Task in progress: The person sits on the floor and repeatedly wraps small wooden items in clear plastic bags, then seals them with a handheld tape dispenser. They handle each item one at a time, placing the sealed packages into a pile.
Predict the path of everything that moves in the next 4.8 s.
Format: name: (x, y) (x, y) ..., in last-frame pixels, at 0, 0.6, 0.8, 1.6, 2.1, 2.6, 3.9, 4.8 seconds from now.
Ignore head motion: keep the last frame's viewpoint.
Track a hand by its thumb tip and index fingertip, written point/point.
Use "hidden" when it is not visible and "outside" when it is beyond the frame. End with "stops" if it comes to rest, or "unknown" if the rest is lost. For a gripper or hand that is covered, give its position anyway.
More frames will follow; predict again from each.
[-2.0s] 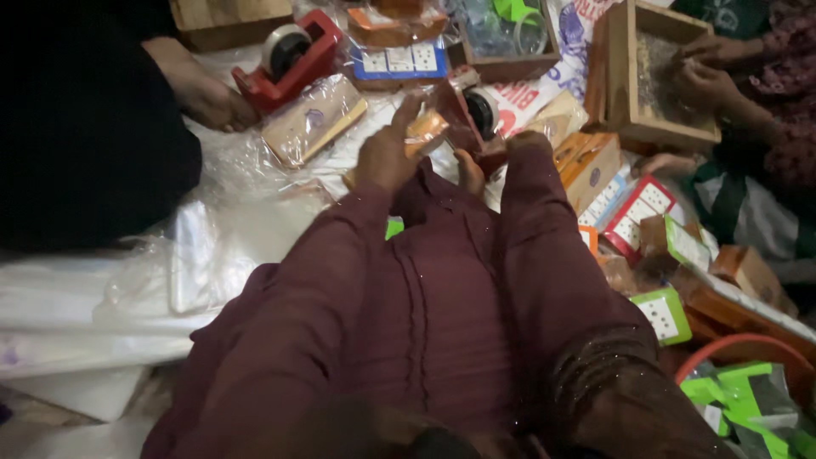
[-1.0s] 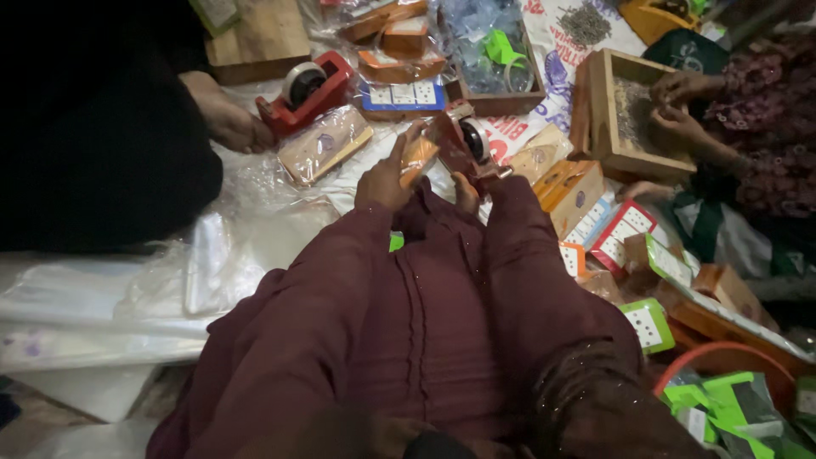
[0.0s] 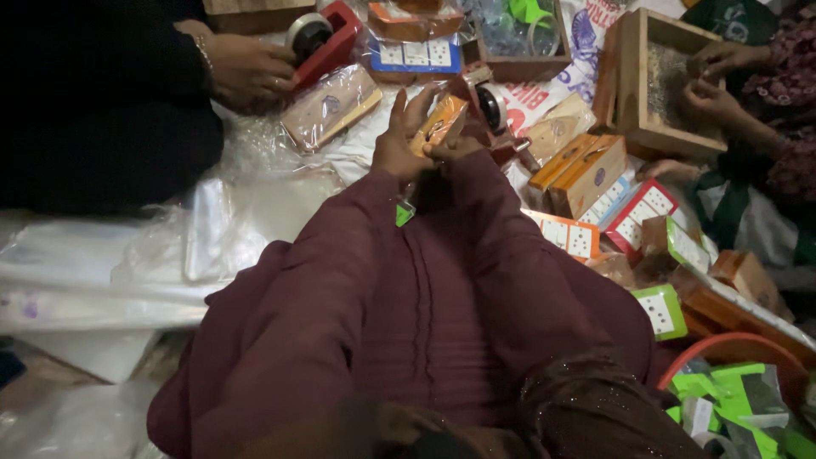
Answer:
plastic-wrapped wooden socket box with green face: (433, 135) (425, 137) (428, 133) (436, 118) (436, 118) (430, 116) (439, 115) (456, 115)
left hand: (445, 156)/(398, 72) (432, 166)/(390, 100) (436, 151)/(387, 95) (420, 149)/(403, 78) (425, 150)/(398, 86) (421, 140)/(383, 73) (458, 123)/(437, 43) (471, 147)/(463, 51)
right hand: (425, 146)/(429, 157) (441, 176)/(454, 155) (503, 119)/(517, 114) (516, 156)/(524, 149) (445, 135)/(443, 138) (413, 140)/(417, 155) (448, 106)/(447, 101) (478, 96)/(471, 77)

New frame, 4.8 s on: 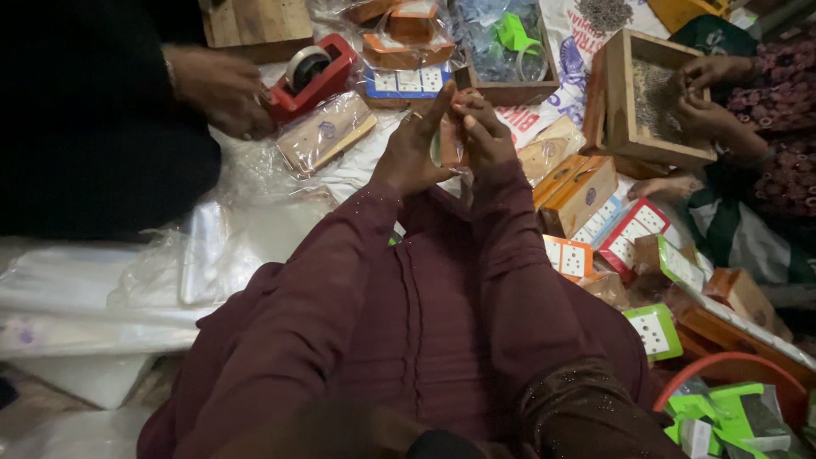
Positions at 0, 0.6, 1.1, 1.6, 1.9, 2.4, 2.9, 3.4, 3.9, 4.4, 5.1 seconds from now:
plastic-wrapped wooden socket box with green face: (446, 140) (446, 153) (446, 155) (432, 152) (431, 152) (434, 131) (422, 114) (412, 117) (421, 115) (427, 119) (418, 114)
left hand: (462, 171)/(450, 81) (464, 177)/(471, 108) (463, 179)/(476, 114) (489, 177)/(497, 144) (486, 180)/(497, 152) (457, 152)/(433, 90) (452, 139)/(412, 49) (440, 139)/(391, 45) (448, 136)/(398, 50) (442, 130)/(406, 51) (436, 123)/(392, 51)
right hand: (467, 122)/(460, 105) (501, 157)/(506, 153) (517, 190)/(519, 189) (494, 121)/(492, 119) (479, 125)/(479, 141) (487, 150)/(495, 159) (499, 108)/(499, 101) (445, 130)/(451, 119) (447, 132)/(442, 119) (516, 117)/(521, 107) (512, 179)/(514, 172)

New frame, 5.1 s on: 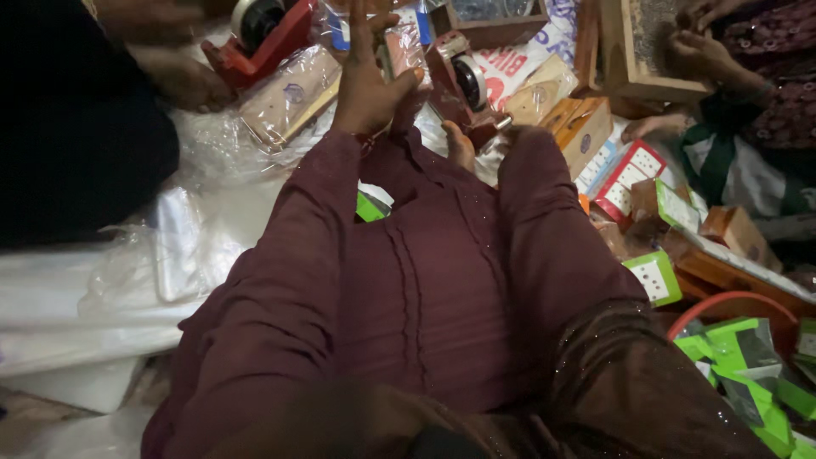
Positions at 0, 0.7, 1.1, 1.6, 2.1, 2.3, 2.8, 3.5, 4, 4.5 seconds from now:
plastic-wrapped wooden socket box with green face: (395, 66) (396, 59) (405, 65) (384, 70) (400, 78) (409, 83) (382, 102) (375, 108) (409, 115) (412, 109)
left hand: (417, 75)/outside (410, 68)/outside (427, 78)/outside (397, 65)/outside (392, 56)/(341, 15) (398, 63)/(382, 49) (362, 85)/(329, 55) (381, 123)/(382, 54) (425, 125)/(404, 56) (432, 114)/(400, 50)
right hand: (502, 130)/(504, 123) (420, 86)/(415, 75) (424, 72)/(455, 31) (402, 105)/(419, 59) (412, 83)/(425, 56) (429, 60)/(423, 45) (393, 134)/(397, 93) (489, 82)/(497, 64) (502, 130)/(503, 113) (451, 108)/(447, 107)

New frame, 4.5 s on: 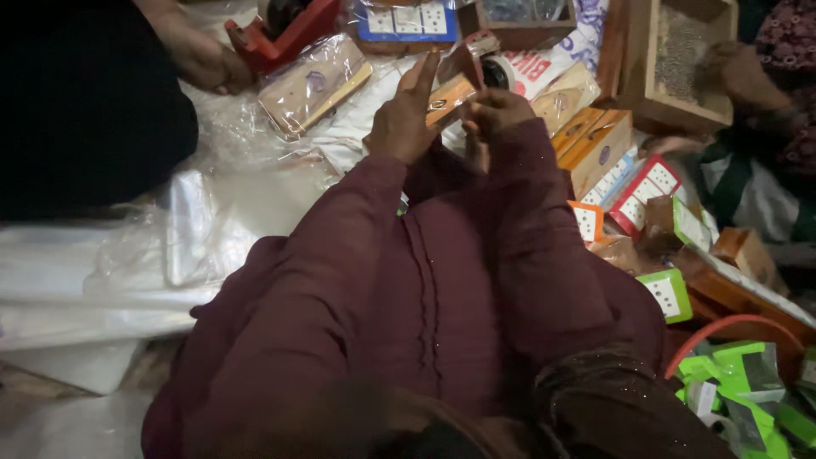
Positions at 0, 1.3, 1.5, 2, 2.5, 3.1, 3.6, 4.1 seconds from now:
plastic-wrapped wooden socket box with green face: (436, 107) (437, 93) (437, 91) (437, 95) (447, 90) (415, 103) (433, 118) (503, 72)
left hand: (457, 114)/(432, 46) (445, 104)/(425, 38) (443, 101)/(416, 32) (449, 101)/(417, 28) (438, 112)/(438, 46) (420, 97)/(383, 18) (421, 82)/(401, 48) (381, 83)/(357, 48)
right hand: (474, 109)/(470, 108) (499, 77)/(500, 63) (462, 90)/(459, 95) (451, 87)/(449, 94) (437, 102)/(446, 113) (420, 98)/(433, 118) (435, 121)/(453, 120) (528, 74)/(524, 54)

